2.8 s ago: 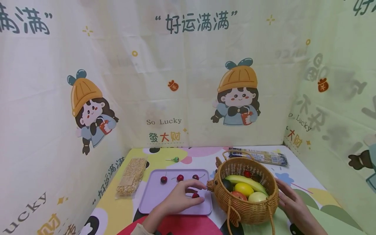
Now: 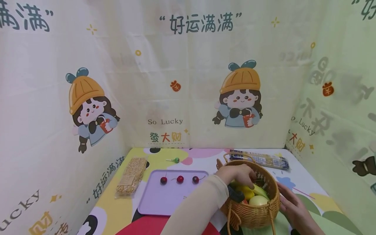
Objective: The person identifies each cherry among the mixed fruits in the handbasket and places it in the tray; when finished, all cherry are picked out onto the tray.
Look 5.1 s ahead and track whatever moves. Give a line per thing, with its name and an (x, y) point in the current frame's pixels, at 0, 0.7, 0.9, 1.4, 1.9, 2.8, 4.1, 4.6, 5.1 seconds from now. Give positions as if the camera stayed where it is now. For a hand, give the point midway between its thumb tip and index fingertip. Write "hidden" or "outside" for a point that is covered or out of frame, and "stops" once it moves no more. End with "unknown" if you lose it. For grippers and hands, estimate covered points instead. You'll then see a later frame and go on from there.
red cherry: hidden hidden hidden hidden hidden (236, 170) (187, 185) (180, 193) (179, 197)
left hand: (258, 187) (259, 188) (259, 192) (262, 188) (262, 182) (240, 171) (189, 187) (183, 196) (181, 201)

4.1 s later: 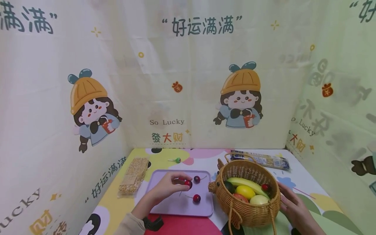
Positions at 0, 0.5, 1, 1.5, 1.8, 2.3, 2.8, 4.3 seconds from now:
red cherry: (188, 184) (182, 192) (180, 195) hidden hidden hidden hidden (180, 196)
left hand: (191, 185) (184, 195) (183, 200) (186, 191) (197, 189) (226, 182) (250, 174) (270, 191)

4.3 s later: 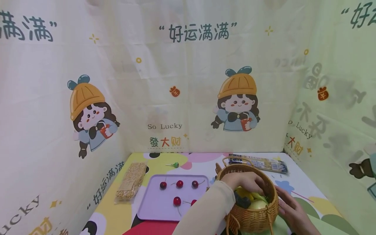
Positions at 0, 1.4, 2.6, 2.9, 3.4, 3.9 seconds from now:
red cherry: hidden (261, 180) (209, 188) (187, 192) (163, 195) (160, 199)
left hand: (267, 194) (264, 183) (211, 190) (187, 193) (166, 198) (163, 204)

